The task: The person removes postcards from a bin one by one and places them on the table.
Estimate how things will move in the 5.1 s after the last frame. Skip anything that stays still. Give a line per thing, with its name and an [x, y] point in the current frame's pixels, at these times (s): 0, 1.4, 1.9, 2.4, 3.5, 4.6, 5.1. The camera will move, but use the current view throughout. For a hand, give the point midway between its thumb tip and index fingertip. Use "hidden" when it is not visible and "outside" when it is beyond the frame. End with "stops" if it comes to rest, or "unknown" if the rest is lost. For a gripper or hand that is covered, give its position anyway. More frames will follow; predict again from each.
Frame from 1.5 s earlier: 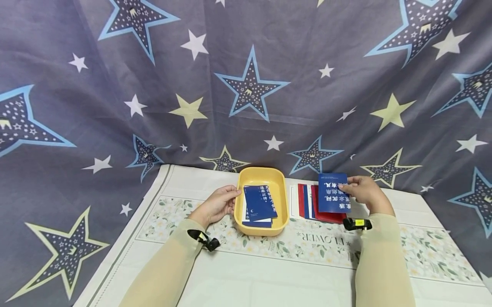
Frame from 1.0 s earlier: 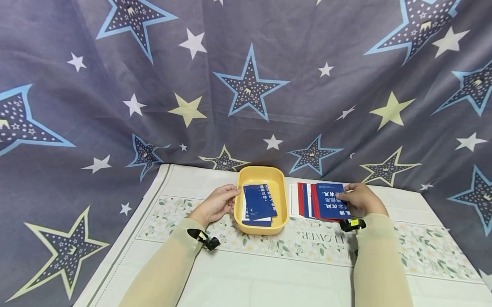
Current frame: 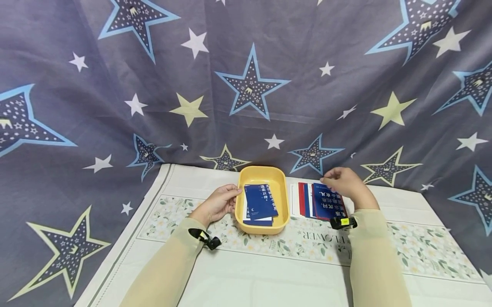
blue postcard with small crescent moon: [261, 201] [261, 201] [259, 203] [263, 190] [326, 190] [330, 202] [331, 203]
right hand: [315, 179] [250, 191] [254, 192] [262, 180] [327, 178] [333, 198] [334, 200]

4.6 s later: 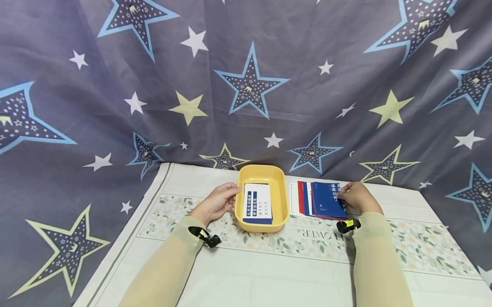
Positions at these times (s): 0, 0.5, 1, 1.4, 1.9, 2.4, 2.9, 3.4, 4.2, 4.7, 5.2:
white postcard with blue text stripes: [258, 201] [258, 201] [258, 201] [258, 201] [258, 201] [258, 201] [258, 201] [258, 202] [273, 190] [289, 183] [309, 178]
right hand: [332, 196] [333, 198] [329, 187] [310, 182] [288, 181] [258, 178] [253, 191] [258, 194] [271, 176] [288, 172] [309, 167]

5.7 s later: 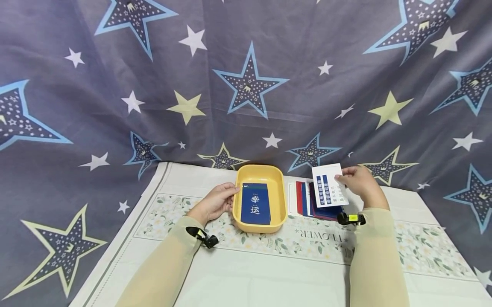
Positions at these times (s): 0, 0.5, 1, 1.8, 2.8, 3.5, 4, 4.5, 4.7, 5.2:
white postcard with blue text stripes: [330, 185] [337, 194] [333, 198] [329, 200] [325, 201] stops
blue postcard with two large characters (幸运): [255, 205] [255, 205] [255, 205] [255, 205] [255, 205] [255, 205] [255, 204] [258, 201] [265, 192] [287, 183]
right hand: [331, 174] [335, 185] [333, 194] [332, 195] [281, 176] [249, 184] [249, 194] [253, 183] [258, 175] [285, 171]

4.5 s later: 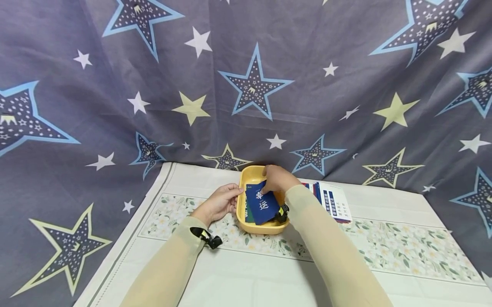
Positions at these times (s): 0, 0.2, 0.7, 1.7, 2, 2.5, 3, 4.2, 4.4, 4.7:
blue postcard with two large characters (幸运): [262, 202] [269, 194] [291, 184] [336, 195] [337, 199] stops
right hand: [257, 183] [261, 176] [289, 172] [335, 186] [337, 190] [338, 197] [336, 191] [268, 176] [258, 177] [253, 184]

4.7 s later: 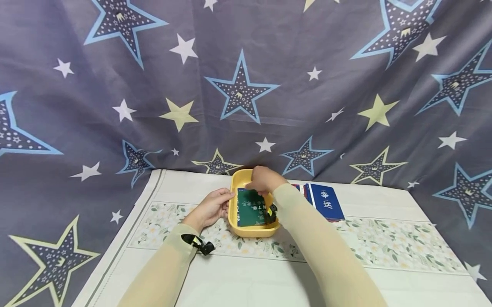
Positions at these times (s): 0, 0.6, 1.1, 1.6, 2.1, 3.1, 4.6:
green postcard with white text: [252, 207] [251, 207] [253, 206] [261, 187] [306, 186] [329, 196] [330, 200]
right hand: [244, 188] [242, 197] [246, 194] [260, 174] [306, 172] [330, 186] [327, 186]

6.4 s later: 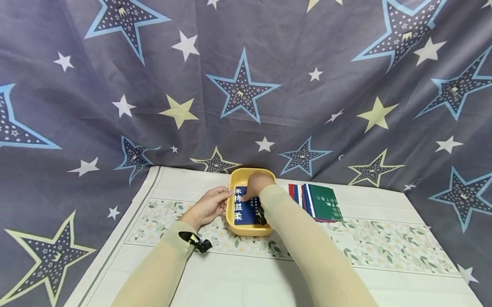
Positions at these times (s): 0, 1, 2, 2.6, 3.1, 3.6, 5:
blue postcard with large characters along edge (保持温柔): [248, 206] [259, 192] [307, 186] [334, 197] [328, 202] stops
right hand: [241, 194] [255, 179] [306, 172] [333, 186] [328, 196] [329, 194] [247, 177]

